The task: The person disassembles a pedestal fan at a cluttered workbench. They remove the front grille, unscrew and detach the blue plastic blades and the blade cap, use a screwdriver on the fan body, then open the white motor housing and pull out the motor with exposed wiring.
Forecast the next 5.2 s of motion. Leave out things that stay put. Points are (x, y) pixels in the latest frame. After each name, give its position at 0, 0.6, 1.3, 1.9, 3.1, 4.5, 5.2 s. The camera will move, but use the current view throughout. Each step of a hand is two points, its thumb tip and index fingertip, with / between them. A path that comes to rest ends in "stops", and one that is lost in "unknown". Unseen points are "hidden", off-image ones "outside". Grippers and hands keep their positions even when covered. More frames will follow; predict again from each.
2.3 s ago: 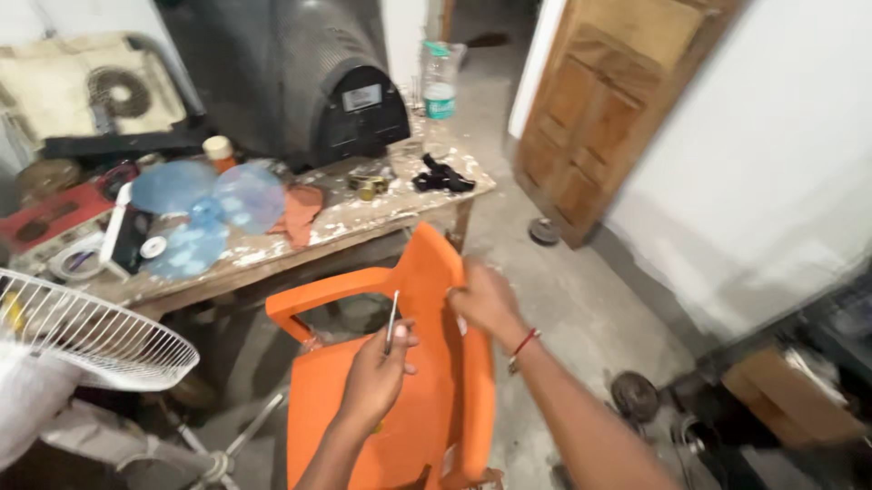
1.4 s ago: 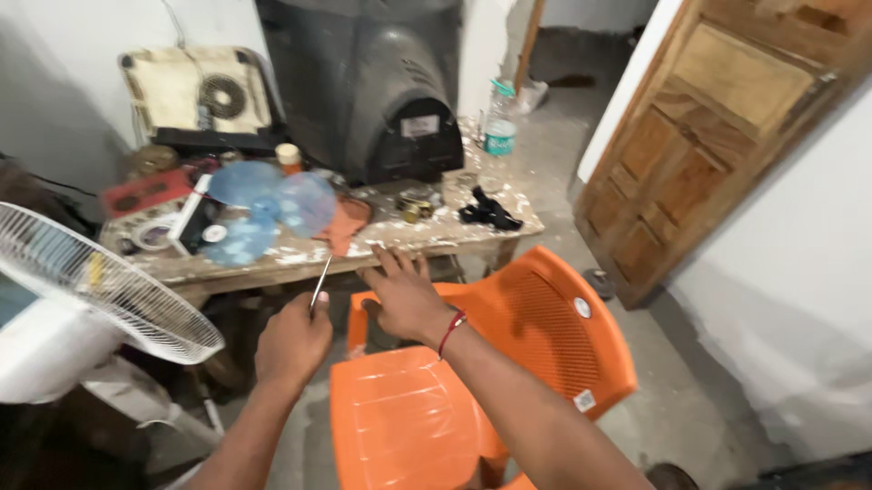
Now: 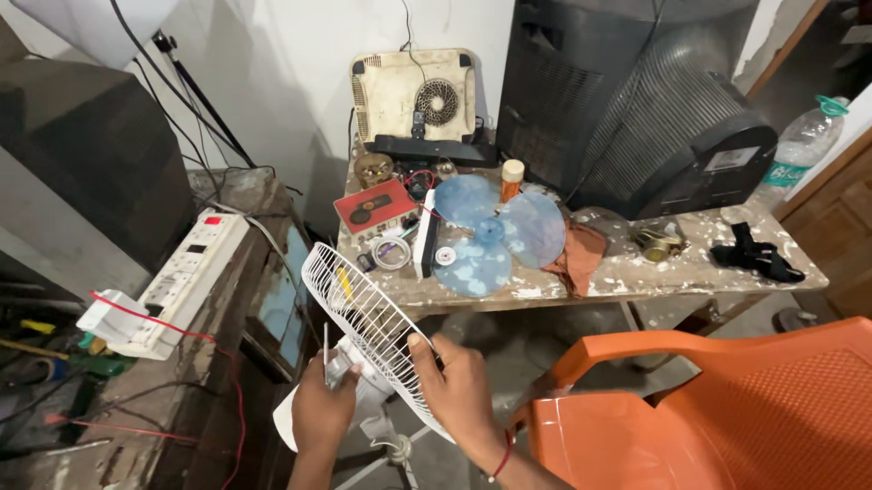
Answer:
yellow-handled screwdriver: (326, 365) (338, 335) (433, 379) (536, 477) outside (490, 475) (439, 373)
white wire fan grille: (379, 338) (483, 292) (560, 336) (642, 400) (632, 465) (635, 448) (635, 448)
white pedestal fan motor housing: (313, 406) (315, 399) (329, 381) stops
left hand: (353, 369)/(333, 356) (359, 305)/(351, 304) (450, 273)/(453, 308) (552, 417)/(555, 430) outside/(581, 483) (487, 435)/(499, 430) (418, 344)/(426, 349)
right hand: (412, 340)/(429, 366) (518, 244)/(518, 283) (551, 411)/(577, 379) outside outside outside/(511, 483) (461, 387)/(451, 388)

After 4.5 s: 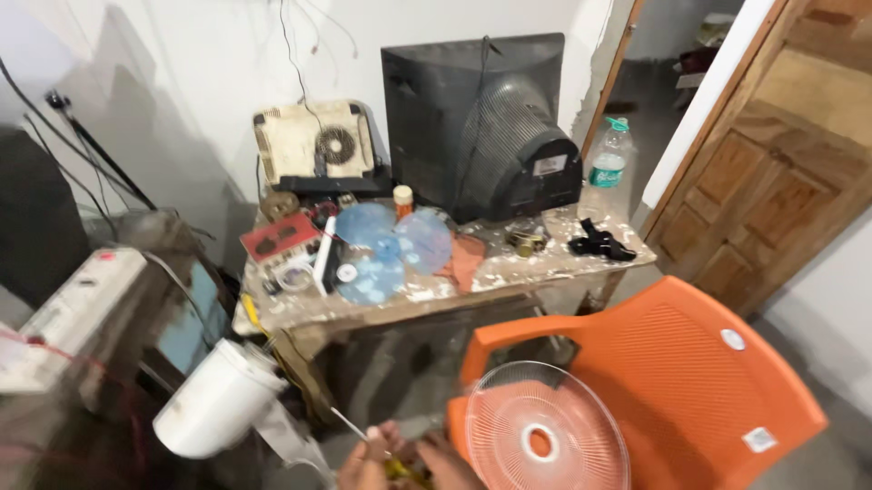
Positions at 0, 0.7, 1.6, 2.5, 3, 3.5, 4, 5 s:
yellow-handled screwdriver: (381, 455) (328, 368) (295, 322) (298, 303) stops
left hand: (375, 417)/(390, 413) (309, 347)/(319, 352) (283, 297)/(284, 307) (290, 308)/(291, 314) (215, 300)/(204, 309) (197, 374)/(194, 384) (202, 371)/(199, 382) (203, 374)/(202, 377)
right hand: (409, 472)/(398, 455) (345, 374)/(338, 379) (337, 295)/(345, 298) (325, 293)/(325, 290) (281, 321)/(280, 322) (249, 356)/(260, 357) (250, 351)/(258, 348) (244, 347)/(257, 357)

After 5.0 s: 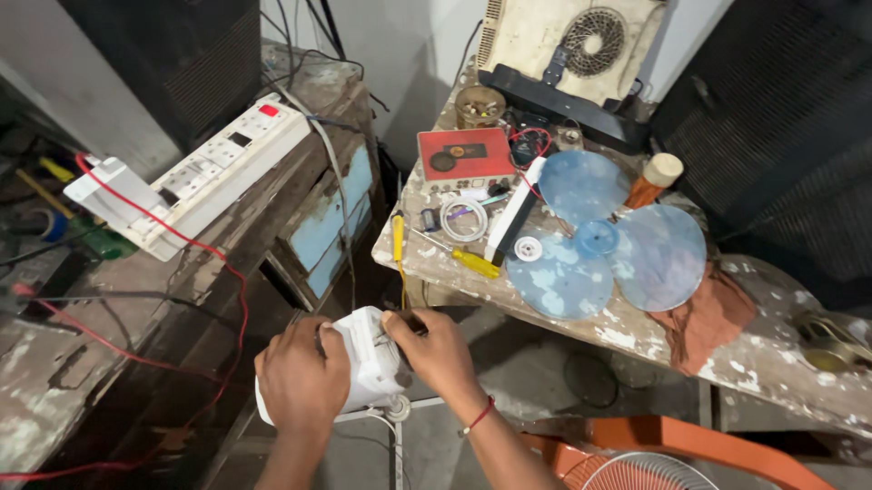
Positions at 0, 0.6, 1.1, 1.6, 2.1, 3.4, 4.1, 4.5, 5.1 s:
white pedestal fan motor housing: (338, 367) (347, 383) (353, 392) (345, 403) (357, 398) (381, 386) (401, 372) (408, 369) (410, 373)
left hand: (327, 327)/(325, 323) (329, 326)/(326, 353) (329, 321)/(324, 362) (355, 348)/(382, 354) (376, 345)/(397, 352) (389, 357)/(394, 329) (384, 349)/(381, 334) (381, 348)/(378, 333) (385, 354)/(374, 341)
right hand: (385, 317)/(393, 325) (379, 306)/(398, 294) (416, 366)/(443, 352) (388, 366)/(404, 347) (411, 360)/(401, 351) (370, 353)/(449, 338) (373, 343)/(438, 321) (375, 344)/(442, 323) (373, 353)/(431, 325)

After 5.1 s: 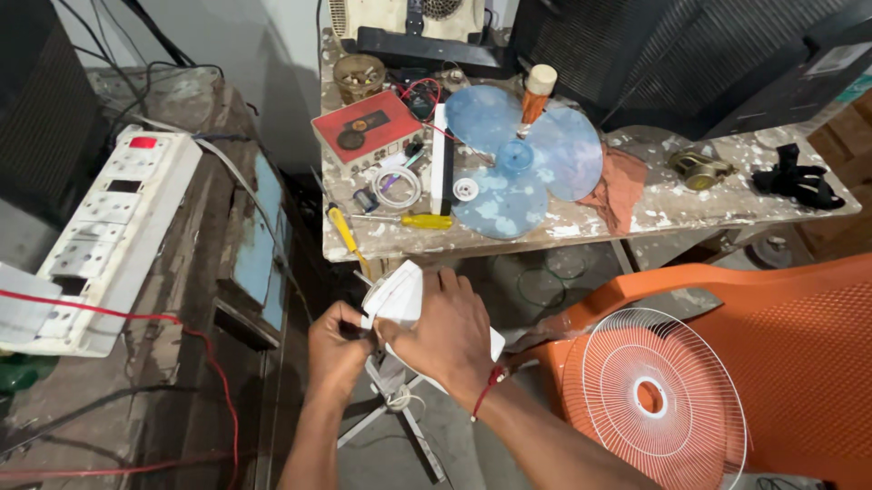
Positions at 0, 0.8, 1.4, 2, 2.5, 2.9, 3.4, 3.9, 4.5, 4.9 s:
white pedestal fan motor housing: (428, 327) (434, 352) (405, 347) (361, 345) (355, 348) (355, 342) (358, 330) (344, 346) (342, 347) (351, 352)
left hand: (380, 336)/(365, 329) (391, 326)/(372, 314) (366, 306)/(356, 294) (423, 330)/(331, 292) (403, 332)/(341, 303) (393, 319)/(346, 299) (407, 317)/(347, 273) (380, 325)/(318, 294) (385, 320)/(319, 292) (400, 325)/(327, 302)
right hand: (384, 328)/(423, 279) (421, 305)/(410, 326) (423, 294)/(396, 313) (415, 319)/(404, 291) (409, 327)/(408, 290) (409, 316)/(409, 290) (418, 314)/(421, 265) (393, 323)/(389, 287) (395, 316)/(390, 281) (400, 317)/(398, 280)

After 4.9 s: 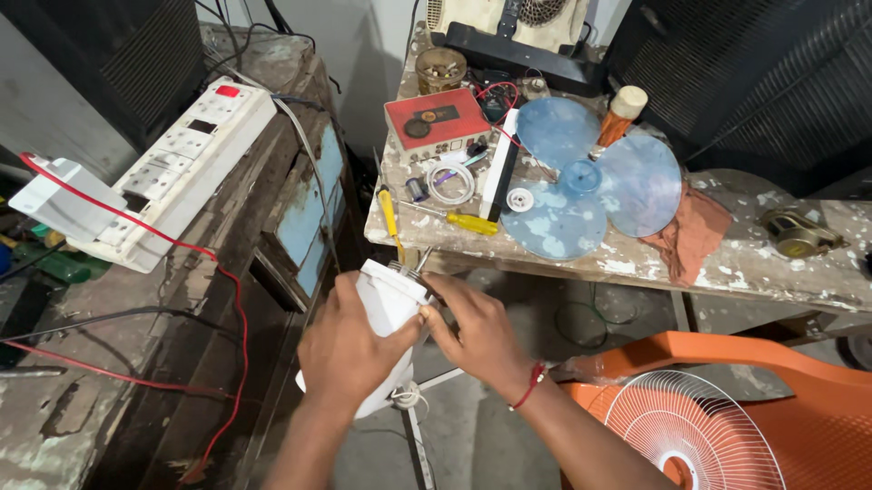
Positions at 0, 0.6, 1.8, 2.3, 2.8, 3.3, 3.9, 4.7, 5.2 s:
white pedestal fan motor housing: (365, 333) (403, 353) (457, 316) (457, 310) (461, 299) (461, 300) (457, 304) (457, 308) (443, 319)
left hand: (420, 320)/(355, 278) (409, 332)/(367, 300) (412, 320)/(396, 313) (405, 304)/(391, 304) (410, 311)/(393, 311) (418, 312)/(390, 319) (415, 325)/(388, 319) (398, 325)/(383, 285) (389, 323)/(390, 292)
right hand: (422, 312)/(429, 274) (415, 295)/(407, 273) (412, 306)/(458, 244) (411, 304)/(454, 243) (417, 302)/(449, 235) (414, 304)/(444, 237) (404, 320)/(440, 240) (409, 321)/(447, 241) (414, 337)/(452, 253)

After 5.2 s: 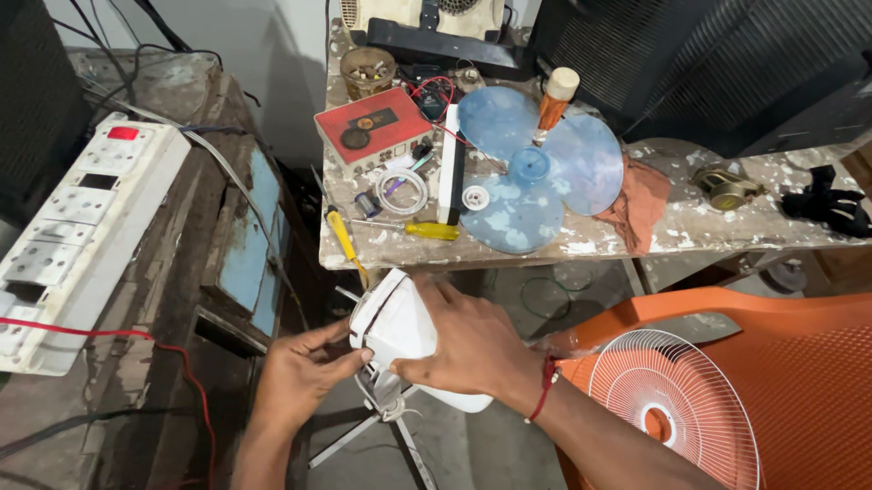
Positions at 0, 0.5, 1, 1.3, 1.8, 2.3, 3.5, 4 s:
white pedestal fan motor housing: (422, 340) (422, 366) (388, 395) (370, 406) (361, 399) (359, 396) (339, 396) (329, 393)
left hand: (366, 355)/(359, 320) (358, 350)/(359, 337) (387, 344)/(379, 330) (367, 357)/(358, 348) (349, 354)/(346, 347) (403, 348)/(280, 358) (377, 371)/(297, 343) (371, 377)/(281, 324)
right hand: (399, 370)/(420, 271) (427, 349)/(418, 331) (397, 378)/(407, 354) (427, 349)/(392, 356) (415, 342)/(362, 372) (402, 341)/(363, 372) (385, 357)/(385, 330) (378, 370)/(360, 329)

